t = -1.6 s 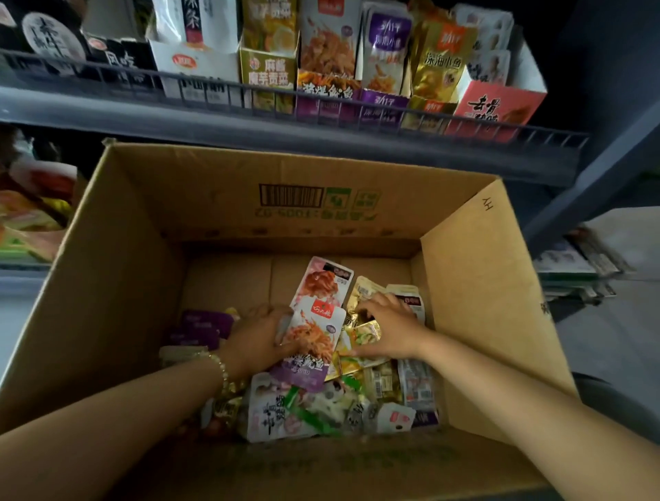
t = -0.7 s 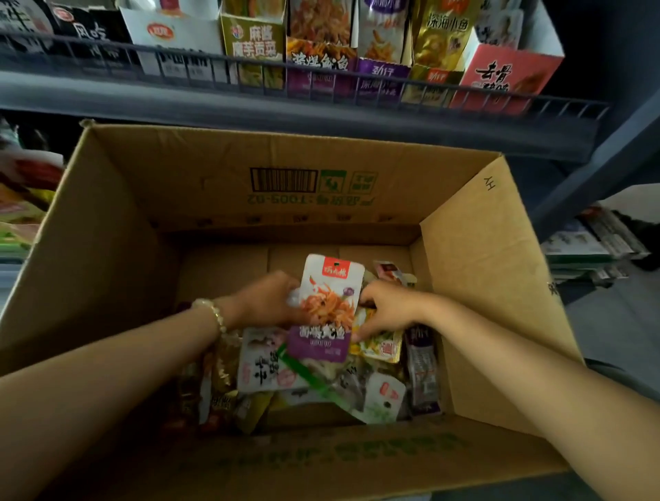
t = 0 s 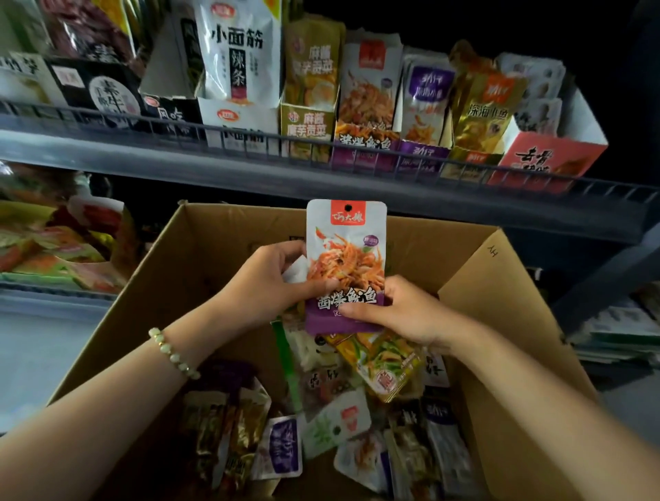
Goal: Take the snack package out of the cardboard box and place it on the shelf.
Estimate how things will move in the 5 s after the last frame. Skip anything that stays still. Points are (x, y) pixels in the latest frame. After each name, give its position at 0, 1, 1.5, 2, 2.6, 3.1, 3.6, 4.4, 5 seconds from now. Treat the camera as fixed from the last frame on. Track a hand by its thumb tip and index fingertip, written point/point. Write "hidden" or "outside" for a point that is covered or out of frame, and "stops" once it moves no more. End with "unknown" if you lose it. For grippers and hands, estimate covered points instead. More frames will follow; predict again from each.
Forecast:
white and purple squid snack packet: (346, 267) (412, 197) (386, 221) (377, 249) (418, 139) (375, 60) (361, 83) (303, 2) (303, 2)
yellow konjac snack packet: (376, 356) (353, 282) (341, 300) (324, 310) (300, 240) (268, 154) (275, 181) (290, 157) (320, 150)
green and white bamboo shoot packet: (322, 382) (321, 290) (321, 271) (320, 249) (274, 204) (223, 111) (245, 139) (235, 150) (259, 169)
white spicy gluten strip packet: (296, 275) (313, 208) (318, 201) (343, 185) (293, 142) (240, 42) (260, 71) (222, 47) (242, 65)
left hand: (338, 286)/(334, 263) (333, 274)/(324, 254) (337, 265)/(338, 246) (342, 274)/(337, 245) (307, 208)/(298, 191) (265, 118)/(259, 108) (280, 142)/(273, 130) (256, 130)/(253, 110) (278, 173)/(264, 135)
right hand: (338, 308)/(335, 302) (396, 228)/(392, 216) (370, 249)/(371, 231) (400, 228)/(383, 230) (434, 144)/(433, 127) (383, 67)/(400, 56) (357, 90)/(356, 33) (280, 182)/(301, 140) (335, 116)/(343, 96)

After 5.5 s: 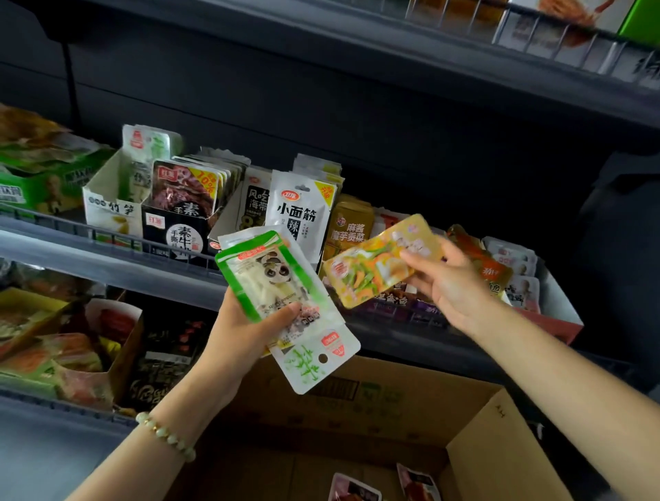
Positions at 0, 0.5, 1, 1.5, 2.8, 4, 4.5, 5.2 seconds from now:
yellow konjac snack packet: (383, 260) (347, 240) stops
green and white bamboo shoot packet: (289, 310) (297, 317) (314, 318) (304, 323) (130, 130) (137, 166) stops
white spicy gluten strip packet: (270, 248) (273, 248) (277, 249) (242, 310) (79, 258) (245, 244) (318, 197) (298, 219)
left hand: (302, 311)/(281, 282) (304, 316)/(284, 287) (313, 310)/(298, 287) (262, 278)/(262, 275) (39, 234)/(35, 223) (170, 244)/(182, 232) (284, 282)/(289, 247) (305, 293)/(299, 265)
right hand: (397, 255)/(407, 237) (348, 237)/(352, 215) (326, 264)/(336, 270) (305, 283)/(296, 298) (142, 132)/(158, 121) (264, 241)/(269, 231) (333, 187)/(345, 182) (319, 210)/(323, 164)

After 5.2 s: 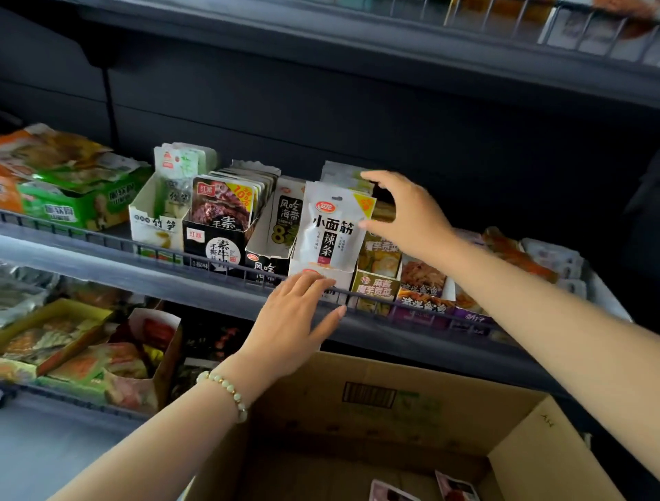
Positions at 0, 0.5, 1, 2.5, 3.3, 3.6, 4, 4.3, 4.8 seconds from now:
small purple and white fish packet: hidden hidden outside (457, 424) (449, 467) (459, 445) (461, 434) (509, 360) (489, 270)
pair of pink and white pork snack packets: hidden outside outside (408, 449) (415, 473) (419, 454) (407, 437) (411, 385) (413, 328)
left hand: (348, 307)/(338, 277) outside/(355, 470) outside (390, 390)/(393, 399) (450, 491)/(435, 432) (448, 477)/(433, 416) (436, 446)/(419, 403) (437, 379)/(421, 350) (425, 317)/(418, 301)
right hand: (357, 222)/(360, 175) outside/(418, 490) outside (452, 436)/(455, 438) (456, 440)/(457, 411) (475, 423)/(466, 405) (485, 422)/(468, 396) (523, 352)/(526, 329) (489, 264)/(498, 246)

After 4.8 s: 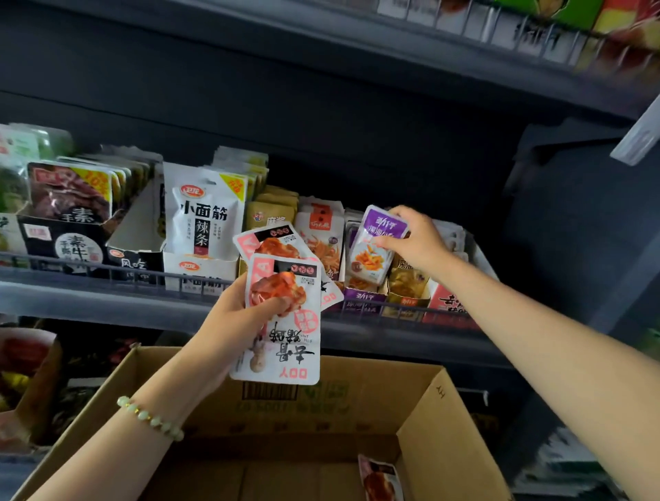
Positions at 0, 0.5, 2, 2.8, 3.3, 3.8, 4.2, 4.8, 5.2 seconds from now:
small purple and white fish packet: (374, 246) (366, 261) stops
pair of pink and white pork snack packets: (283, 310) (287, 326) (441, 356) (480, 254) (451, 261) (454, 261) (448, 253) (452, 257) (452, 256)
left hand: (292, 297)/(289, 281) (300, 310)/(293, 288) (424, 373)/(414, 355) (447, 286)/(446, 275) (449, 283)/(440, 280) (446, 283)/(439, 281) (448, 284)/(439, 286) (458, 281)/(451, 266) (376, 383)/(363, 341)
right hand: (373, 240)/(380, 222) (359, 259)/(366, 227) (458, 334)/(448, 320) (483, 257)/(480, 240) (446, 277)/(435, 234) (450, 281)/(446, 236) (433, 269)/(434, 225) (454, 267)/(461, 221) (414, 361)/(397, 317)

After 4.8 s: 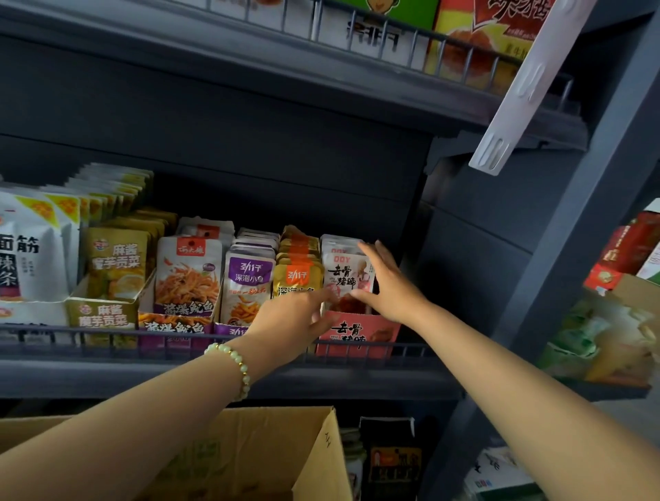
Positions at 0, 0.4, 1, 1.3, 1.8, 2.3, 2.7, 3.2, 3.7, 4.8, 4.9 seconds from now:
black vegetarian steak packet: hidden hidden outside outside outside outside outside outside (174, 454) outside outside
white and purple squid snack packet: hidden hidden hidden hidden hidden (135, 420) (123, 411) (113, 419) (35, 432) outside outside
left hand: (343, 309)/(341, 291) (210, 455)/(219, 393) outside outside outside outside/(68, 491) outside outside/(90, 497) (9, 459)/(29, 440) outside outside
right hand: (350, 290)/(358, 239) (264, 420)/(255, 362) outside outside outside (157, 456)/(140, 469) outside/(125, 469) outside/(113, 488) (188, 431)/(178, 441) outside outside

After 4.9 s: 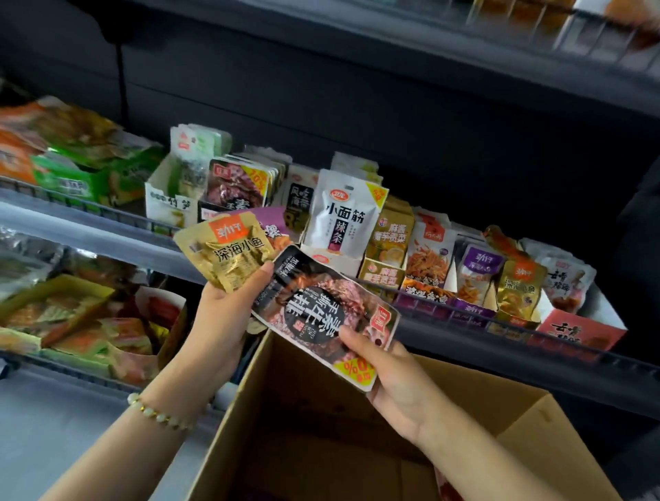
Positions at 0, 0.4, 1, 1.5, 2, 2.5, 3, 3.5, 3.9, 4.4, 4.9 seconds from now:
black vegetarian steak packet: (325, 316) (283, 153) (226, 188) stops
pair of gold fish snack packets: (229, 253) (148, 241) (125, 242) (232, 269) (392, 351) (470, 401) (458, 395) (464, 399) (421, 410) (438, 435) (434, 411)
white and purple squid snack packet: (271, 227) (186, 223) (169, 223) (245, 259) (325, 297) (388, 341) (402, 367) (394, 382) (392, 398) (401, 462) (396, 382)
left hand: (270, 264)/(270, 254) (172, 228)/(176, 227) (143, 225)/(160, 225) (224, 245)/(261, 250) (345, 314)/(346, 302) (379, 319)/(396, 338) (423, 386)/(418, 368) (394, 374)/(407, 376) (446, 424)/(425, 391) (432, 442)/(428, 436) (421, 408)/(402, 370)
right hand: (341, 339)/(332, 326) (294, 156)/(298, 154) (231, 171)/(215, 153) (233, 260)/(240, 255) (401, 335)/(396, 325) (467, 384)/(454, 373) (456, 381)/(439, 376) (460, 376)/(458, 368) (441, 383)/(414, 378) (444, 421)/(437, 376) (444, 398)/(446, 365)

